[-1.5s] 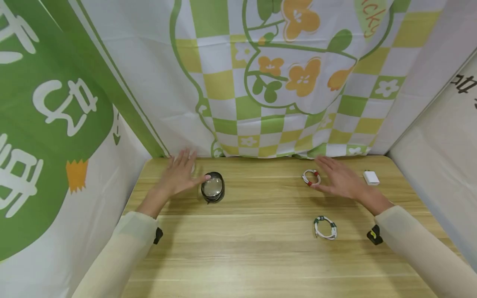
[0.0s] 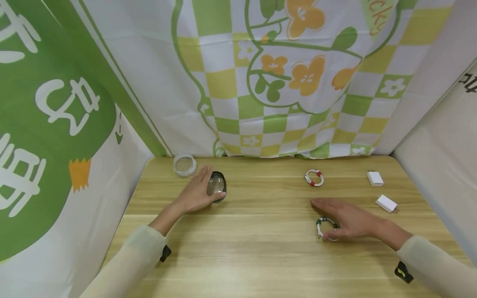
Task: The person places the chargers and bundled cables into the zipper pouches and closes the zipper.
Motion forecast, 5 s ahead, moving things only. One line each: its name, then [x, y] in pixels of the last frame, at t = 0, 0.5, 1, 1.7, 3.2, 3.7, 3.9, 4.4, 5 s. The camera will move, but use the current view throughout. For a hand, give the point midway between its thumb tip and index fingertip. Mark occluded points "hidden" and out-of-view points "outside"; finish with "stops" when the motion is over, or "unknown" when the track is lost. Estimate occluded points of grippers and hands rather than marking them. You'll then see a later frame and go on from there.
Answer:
coiled white cable with green ties: [326, 228] [326, 228] [326, 228] [326, 228] [317, 221] [304, 210] [298, 207] [287, 198] [273, 187]
right hand: [310, 216] [312, 226] [313, 227] [314, 229] [304, 221] [292, 210] [287, 207] [276, 198] [263, 188]

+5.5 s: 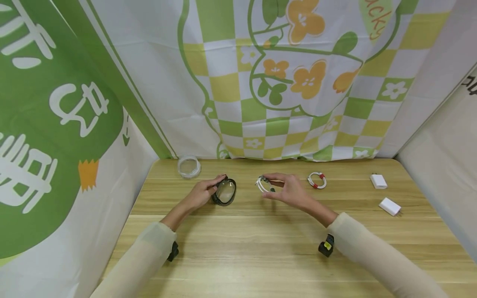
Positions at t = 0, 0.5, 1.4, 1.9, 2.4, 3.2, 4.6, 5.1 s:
coiled white cable with green ties: [266, 185] [257, 182] [251, 179] [243, 180] [237, 181] [235, 185] [233, 191] [233, 191]
right hand: [256, 185] [247, 182] [241, 178] [235, 179] [228, 180] [226, 184] [226, 188] [225, 189]

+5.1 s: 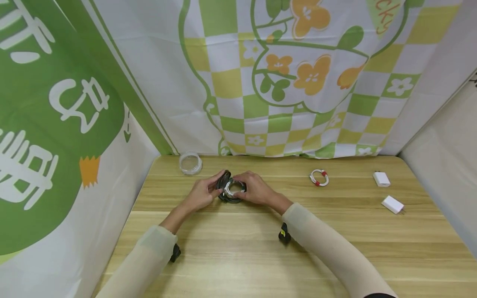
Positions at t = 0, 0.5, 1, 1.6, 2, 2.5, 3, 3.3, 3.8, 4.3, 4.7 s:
right hand: [227, 186] [226, 187] [227, 186] [227, 187] [227, 187] [227, 187] [230, 183] [233, 180] [241, 177] [245, 178] [253, 178]

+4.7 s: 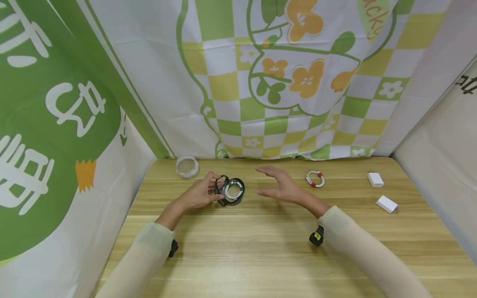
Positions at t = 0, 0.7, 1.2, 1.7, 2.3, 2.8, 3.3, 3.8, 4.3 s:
right hand: [250, 180] [264, 184] [271, 187] [283, 187] [296, 187] [307, 188] [316, 188] [326, 188] [334, 190]

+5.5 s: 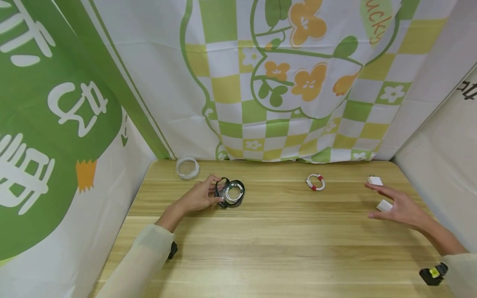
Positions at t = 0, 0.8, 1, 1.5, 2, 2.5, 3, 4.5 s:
white charger plug: [385, 207] [385, 207] [385, 207] [385, 207] [387, 209] [386, 208] [386, 208] [376, 203]
right hand: [356, 199] [365, 204] [367, 205] [369, 207] [369, 208] [371, 208] [371, 209] [361, 203]

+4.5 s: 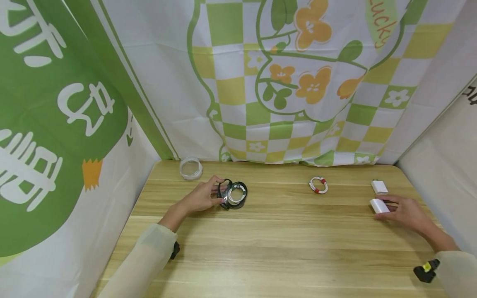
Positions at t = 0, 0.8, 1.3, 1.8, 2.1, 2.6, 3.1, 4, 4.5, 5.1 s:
white charger plug: [379, 206] [370, 203] [364, 202] [358, 202] [353, 201] [346, 200] [340, 200] [329, 200] [323, 199] [314, 197]
right hand: [364, 206] [356, 204] [350, 203] [344, 202] [339, 201] [333, 200] [327, 200] [317, 200] [311, 200] [302, 197]

